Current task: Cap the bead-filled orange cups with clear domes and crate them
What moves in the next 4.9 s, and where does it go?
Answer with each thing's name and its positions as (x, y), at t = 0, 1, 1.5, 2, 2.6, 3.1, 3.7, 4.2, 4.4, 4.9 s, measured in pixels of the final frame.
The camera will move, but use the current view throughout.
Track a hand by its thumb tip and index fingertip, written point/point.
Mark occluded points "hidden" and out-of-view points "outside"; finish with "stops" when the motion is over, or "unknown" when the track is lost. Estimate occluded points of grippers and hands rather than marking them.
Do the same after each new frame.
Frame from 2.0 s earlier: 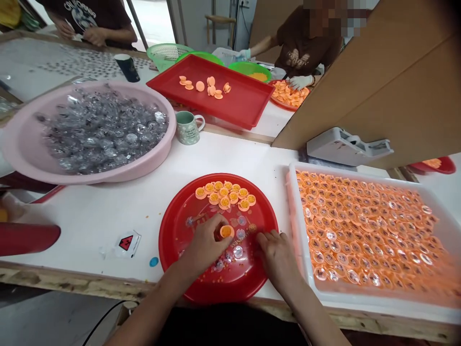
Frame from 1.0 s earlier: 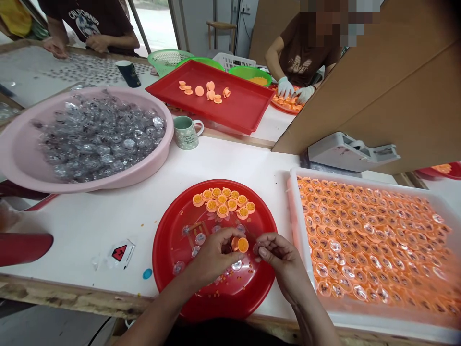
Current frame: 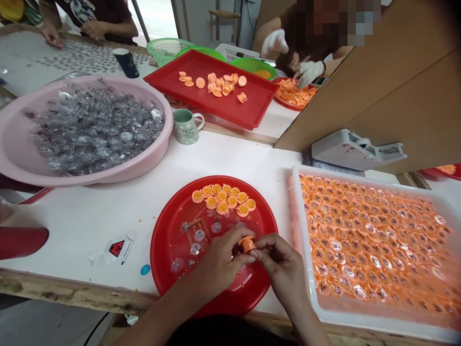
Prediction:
orange bead-filled cup: (247, 245) (316, 226) hidden hidden hidden hidden hidden hidden hidden hidden
orange bead-filled cup: (243, 210) (243, 210) (249, 221) (259, 236) (221, 250) (212, 237) (222, 243) (225, 240) (226, 241) (232, 245)
clear plastic dome: (247, 240) (316, 225) hidden hidden hidden hidden hidden hidden hidden hidden
right hand: (252, 249)/(256, 249) (333, 231)/(327, 229) unknown

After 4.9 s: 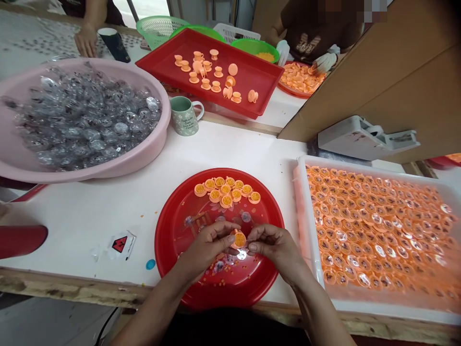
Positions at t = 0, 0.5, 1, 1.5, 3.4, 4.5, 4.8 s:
orange bead-filled cup: (239, 239) (244, 243) (250, 240) (249, 243) hidden hidden hidden
orange bead-filled cup: (254, 197) (254, 197) (254, 197) (254, 197) (244, 215) (236, 233) (239, 236)
left hand: (242, 234)/(245, 229) (249, 236)/(254, 237) (252, 247)/(259, 233) (249, 247)/(257, 239) (264, 220)/(254, 211) (242, 242)/(241, 229) (248, 245)/(247, 231)
right hand: (248, 247)/(250, 241) (248, 243)/(251, 243) (258, 242)/(256, 244) (259, 244)/(258, 248) unknown

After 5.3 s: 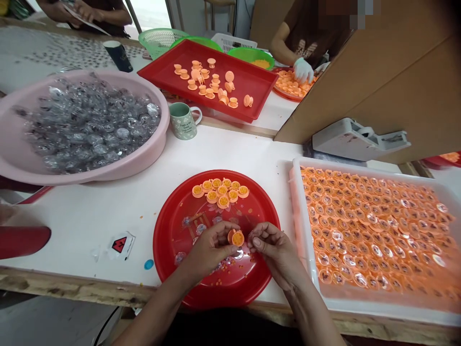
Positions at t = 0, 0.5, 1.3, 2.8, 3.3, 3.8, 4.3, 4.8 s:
orange bead-filled cup: (237, 238) (238, 237) (249, 243) hidden hidden hidden hidden hidden
orange bead-filled cup: (223, 201) (223, 201) (223, 201) hidden hidden (223, 202) (223, 224) (219, 229)
left hand: (242, 246)/(242, 232) (243, 245)/(245, 232) (249, 248)/(256, 236) unknown
right hand: (253, 241)/(256, 234) (251, 239)/(252, 237) (259, 244)/(254, 247) unknown

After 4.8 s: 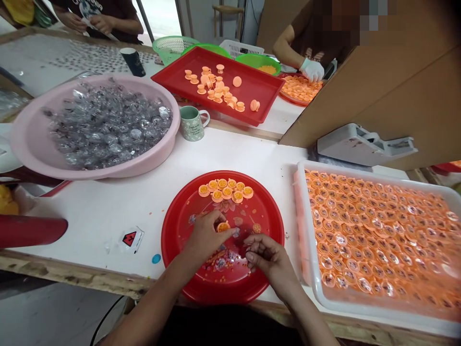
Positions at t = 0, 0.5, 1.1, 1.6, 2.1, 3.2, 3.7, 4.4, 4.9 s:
orange bead-filled cup: (223, 228) (234, 232) (247, 241) (251, 240) (250, 238) (251, 234) (255, 237) (267, 228) (394, 218)
clear plastic dome: (247, 252) (250, 243) (249, 238) (251, 238) (250, 237) (250, 233) (254, 236) (257, 226) (368, 214)
left hand: (232, 227)/(228, 223) (243, 225)/(245, 222) (250, 230)/(254, 229) (253, 248)/(258, 227) (258, 250)/(261, 227) (254, 243)/(259, 228) (255, 245)/(264, 233) unknown
right hand: (245, 252)/(245, 244) (254, 242)/(252, 243) (252, 240)/(252, 239) (261, 245)/(252, 243) (262, 241)/(254, 242) (261, 242)/(259, 240) (266, 248)/(257, 245) (264, 241)/(262, 231) (381, 219)/(368, 222)

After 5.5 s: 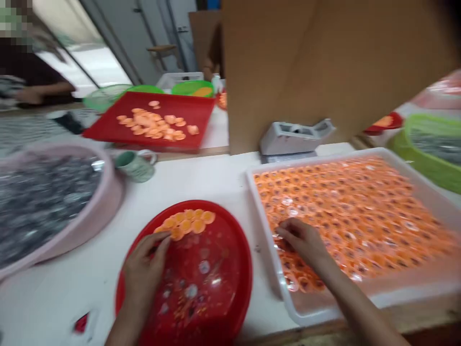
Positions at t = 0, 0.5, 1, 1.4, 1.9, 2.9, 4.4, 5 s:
orange bead-filled cup: (186, 226) (186, 226) (178, 244) (170, 263) (172, 284) (202, 284) (299, 237) hidden
clear plastic dome: hidden hidden hidden (197, 296) (198, 288) (201, 283) (298, 236) hidden
left hand: (167, 239)/(168, 237) (182, 235)/(180, 231) (182, 235)/(183, 231) (170, 266)/(168, 260) (173, 291)/(173, 276) (198, 299)/(201, 282) (171, 239)/(168, 236) (175, 237)/(174, 236)
right hand: (274, 230)/(279, 234) (234, 265)/(230, 261) (188, 305)/(181, 308) (204, 299)/(196, 304) (200, 287)/(199, 276) (206, 283)/(209, 286) (291, 237)/(295, 233) (264, 253)/(265, 252)

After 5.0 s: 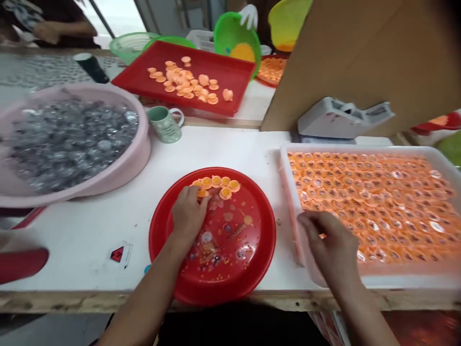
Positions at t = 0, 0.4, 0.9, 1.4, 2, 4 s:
orange bead-filled cup: (202, 193) (204, 207) (219, 225) (225, 229) (240, 234) (329, 207)
clear plastic dome: hidden hidden (233, 233) (238, 236) (239, 232) (330, 204)
left hand: (206, 194)/(203, 194) (203, 208)/(207, 200) (217, 228)/(221, 219) (226, 233)/(228, 222) (231, 238)/(241, 222) (192, 197)/(190, 195)
right hand: (297, 220)/(296, 220) (228, 235)/(218, 235) (233, 233)/(235, 227) (238, 236)/(243, 231) (236, 233)/(242, 230) (328, 202)/(331, 206)

